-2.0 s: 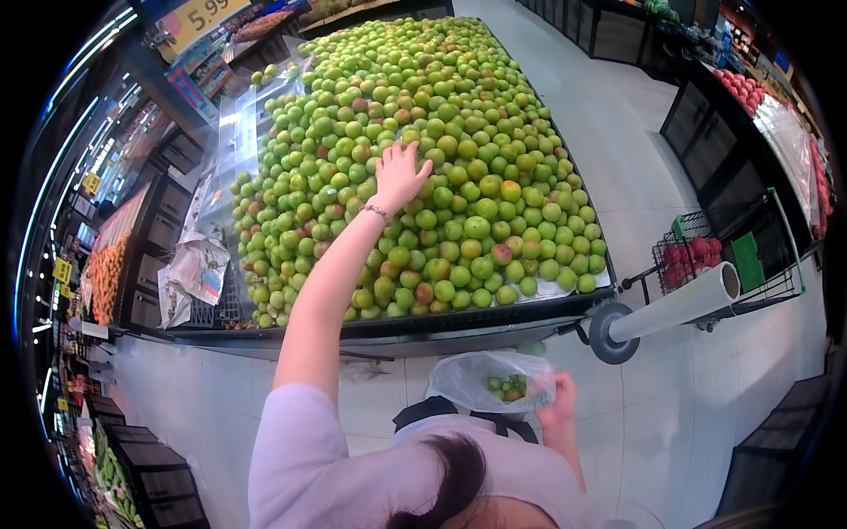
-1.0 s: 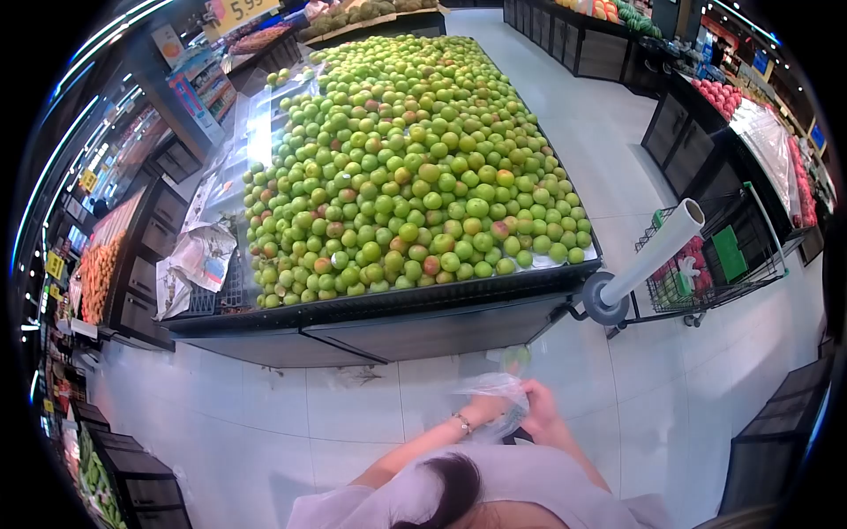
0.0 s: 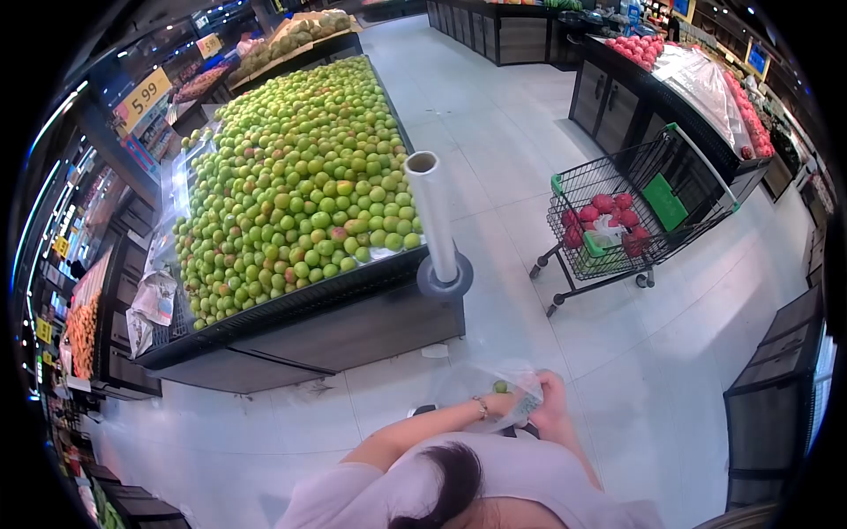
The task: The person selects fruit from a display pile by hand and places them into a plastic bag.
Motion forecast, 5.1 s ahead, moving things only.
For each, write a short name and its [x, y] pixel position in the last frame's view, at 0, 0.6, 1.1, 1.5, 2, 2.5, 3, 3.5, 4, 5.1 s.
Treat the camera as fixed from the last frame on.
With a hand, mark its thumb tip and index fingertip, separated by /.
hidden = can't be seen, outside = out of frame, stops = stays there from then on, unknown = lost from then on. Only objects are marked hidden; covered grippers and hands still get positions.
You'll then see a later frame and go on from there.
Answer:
clear plastic produce bag: [495, 395] [542, 331] [525, 245] [518, 201] [518, 156] [495, 135] [458, 133] [449, 131] [449, 111] [476, 95]
handful of green plums: hidden hidden hidden hidden [493, 143] [323, 104] hidden hidden hidden hidden
left hand: [521, 418]/[525, 411] [556, 366]/[564, 353] [552, 285]/[553, 289] [544, 239]/[542, 236] [489, 132]/[492, 133] [328, 99]/[316, 100] [333, 124]/[330, 112] [275, 137]/[258, 133] [351, 60]/[344, 58] [493, 137]/[485, 138]
right hand: [537, 378]/[527, 377] [580, 320]/[567, 315] [558, 224]/[548, 226] [537, 178]/[531, 180] [533, 135]/[530, 138] [515, 112]/[515, 113] [483, 109]/[482, 109] [472, 107]/[472, 108] [472, 90]/[472, 91] [480, 86]/[477, 87]

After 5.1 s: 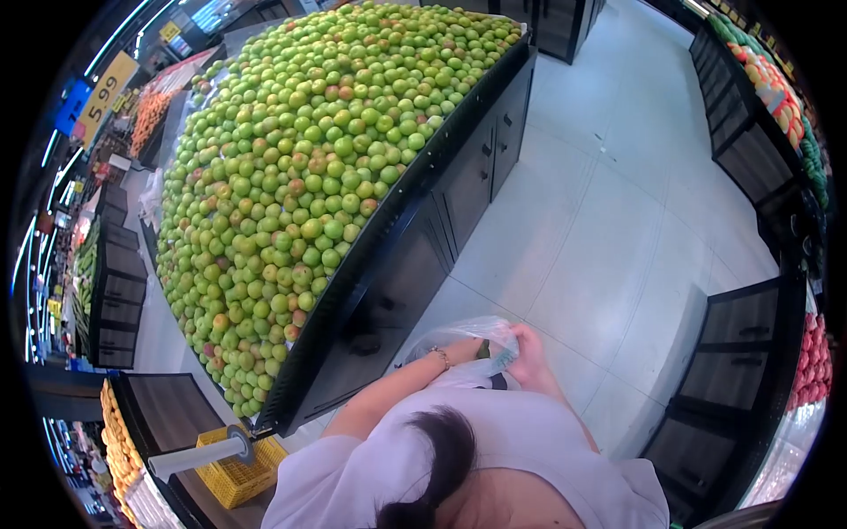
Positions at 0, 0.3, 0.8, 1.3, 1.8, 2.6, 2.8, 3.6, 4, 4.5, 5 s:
clear plastic produce bag: [466, 348] [488, 339] [499, 339] [505, 335] [485, 329] [486, 223] [471, 202] [458, 144] [473, 129] [471, 168] [520, 275]
handful of green plums: hidden hidden hidden hidden hidden [334, 159] [238, 150] hidden hidden hidden hidden
left hand: [484, 362]/[489, 341] [495, 353]/[503, 327] [504, 362]/[510, 342] [505, 348]/[507, 341] [513, 346]/[516, 347] [328, 148]/[351, 140] [248, 147]/[236, 141] [271, 173]/[246, 168] [334, 104]/[320, 96] [496, 170]/[482, 167] [526, 256]/[515, 251]
right hand: [512, 329]/[499, 328] [536, 325]/[523, 321] [545, 326]/[540, 327] [553, 318]/[546, 320] [533, 299]/[524, 299] [534, 208]/[532, 212] [520, 186]/[518, 189] [491, 122]/[482, 124] [508, 106]/[497, 108] [503, 142]/[494, 150] [525, 244]/[518, 258]

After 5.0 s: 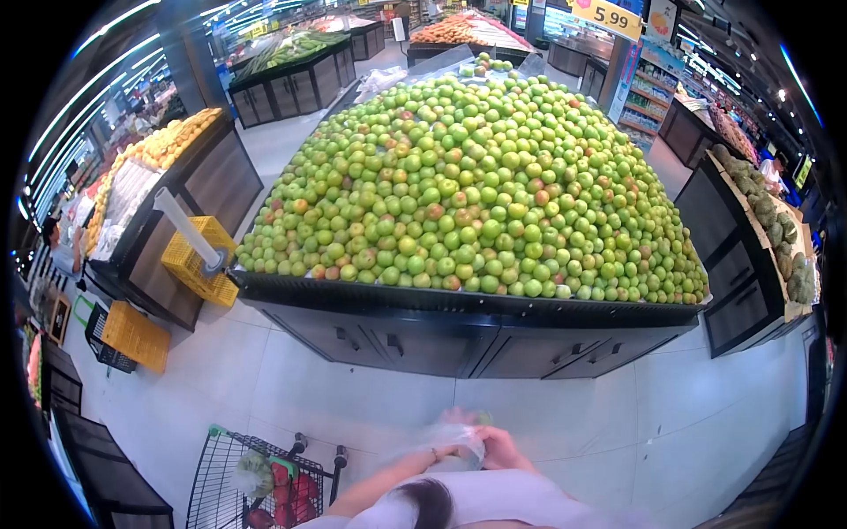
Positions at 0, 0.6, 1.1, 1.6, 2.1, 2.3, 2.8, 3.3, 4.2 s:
clear plastic produce bag: [450, 443] [443, 462] [439, 469] [449, 471] [442, 475] [442, 475] [435, 480] [443, 469] [539, 409]
left hand: [481, 440]/[483, 428] [469, 449]/[476, 438] [468, 461]/[471, 455] [460, 452]/[463, 453] [448, 466]/[459, 455] [452, 477]/[467, 460] [458, 472]/[466, 454] [481, 468]/[487, 445] [541, 421]/[543, 403]
right hand: [480, 435]/[464, 435] [480, 449]/[468, 452] [472, 455]/[456, 454] [487, 459]/[472, 461] [479, 460]/[463, 462] [480, 462]/[459, 462] [467, 466]/[451, 465] [482, 454]/[473, 454] [564, 392]/[555, 391]

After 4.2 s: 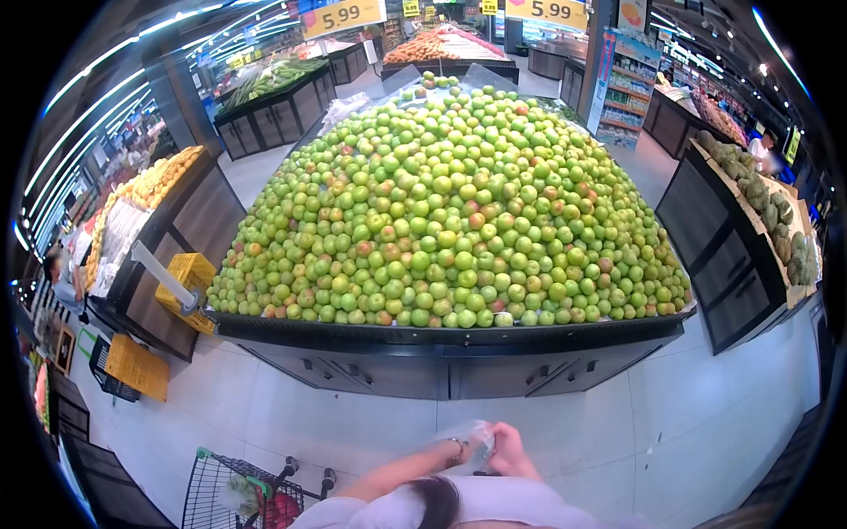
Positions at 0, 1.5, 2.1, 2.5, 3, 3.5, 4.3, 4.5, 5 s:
clear plastic produce bag: [463, 447] [569, 356] [544, 328] [530, 319] [527, 313] [542, 327] [537, 402] [543, 423] [539, 437]
handful of green plums: hidden [436, 264] [356, 146] [343, 149] hidden hidden hidden hidden hidden
left hand: [490, 451]/[494, 433] [433, 263]/[436, 243] [364, 150]/[352, 145] [349, 149]/[341, 144] [335, 179]/[330, 168] [380, 139]/[386, 130] [556, 417]/[562, 407] [559, 443]/[565, 434] [547, 469]/[550, 464]
right hand: [492, 429]/[481, 429] [637, 356]/[633, 360] [610, 335]/[607, 337] [590, 322]/[582, 327] [580, 306]/[575, 314] [598, 340]/[592, 342] [580, 406]/[568, 400] [581, 422]/[573, 415] [575, 434]/[565, 426]

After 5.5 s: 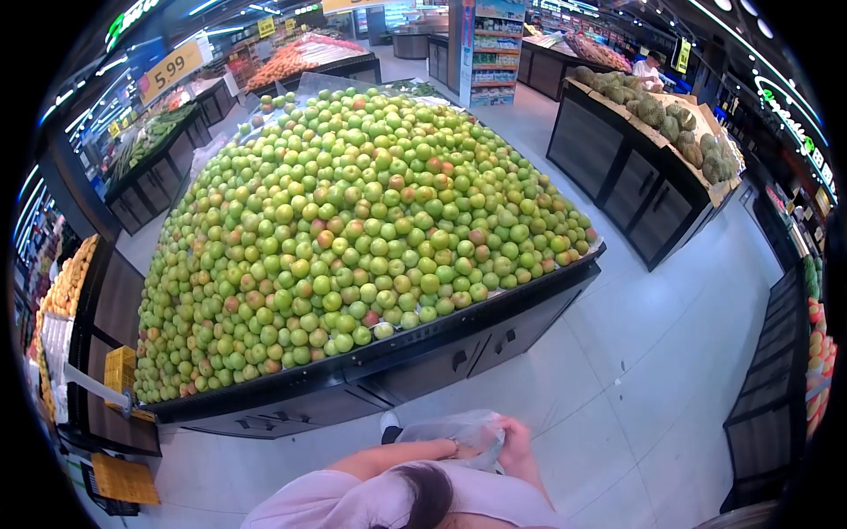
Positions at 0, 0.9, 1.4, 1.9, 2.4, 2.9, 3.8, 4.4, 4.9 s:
clear plastic produce bag: [455, 438] [510, 434] [528, 393] [520, 344] [498, 329] [476, 328] [447, 366] [548, 457] [560, 477]
handful of green plums: hidden hidden [473, 379] [240, 219] [221, 177] [179, 218] hidden hidden hidden
left hand: [492, 454]/[496, 447] [519, 451]/[522, 440] [466, 351]/[495, 371] [208, 220]/[243, 203] [230, 175]/[215, 176] [186, 215]/[173, 216] [489, 380]/[494, 380] [517, 473]/[511, 467] [515, 499]/[508, 492]
right hand: [502, 422]/[490, 420] [571, 414]/[566, 419] [597, 382]/[591, 394] [593, 341]/[582, 340] [572, 324]/[562, 326] [551, 308]/[540, 309] [517, 376]/[497, 371] [591, 463]/[575, 457] [593, 482]/[577, 475]

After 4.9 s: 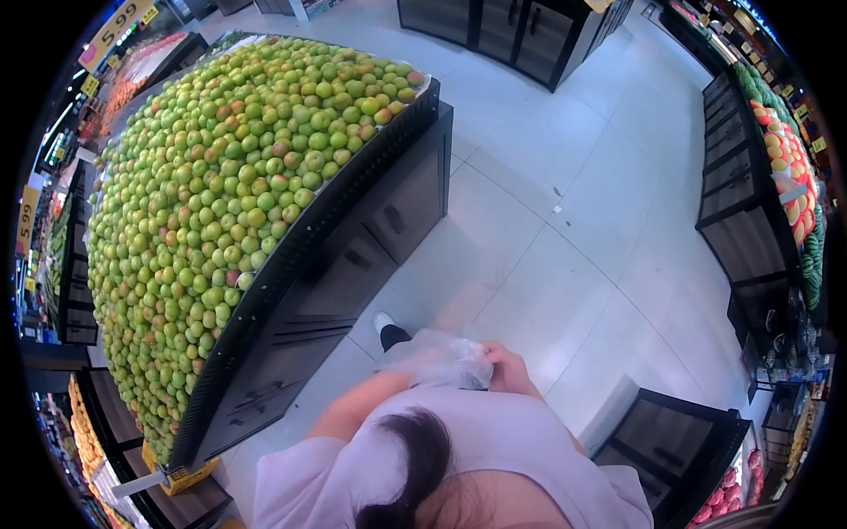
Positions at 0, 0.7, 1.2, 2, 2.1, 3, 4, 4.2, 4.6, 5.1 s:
clear plastic produce bag: [442, 362] [439, 359] [426, 367] [432, 349] [425, 348] [377, 274] [324, 159] [334, 136] [358, 120] [351, 123]
handful of green plums: hidden hidden hidden hidden hidden [372, 270] [145, 197] [119, 160] hidden hidden
left hand: [454, 383]/[447, 376] [446, 374]/[439, 366] [445, 367]/[438, 358] [455, 346]/[447, 336] [454, 345]/[446, 335] [373, 281]/[375, 262] [133, 194]/[139, 189] [122, 150]/[112, 163] [151, 153]/[134, 154] [166, 121]/[141, 118]
right hand: [490, 358]/[465, 353] [480, 346]/[456, 345] [455, 355]/[437, 350] [473, 335]/[453, 335] [467, 330]/[448, 330] [424, 227]/[415, 228] [361, 93]/[350, 102] [369, 73]/[356, 81] [388, 72]/[376, 80] [376, 72]/[366, 81]

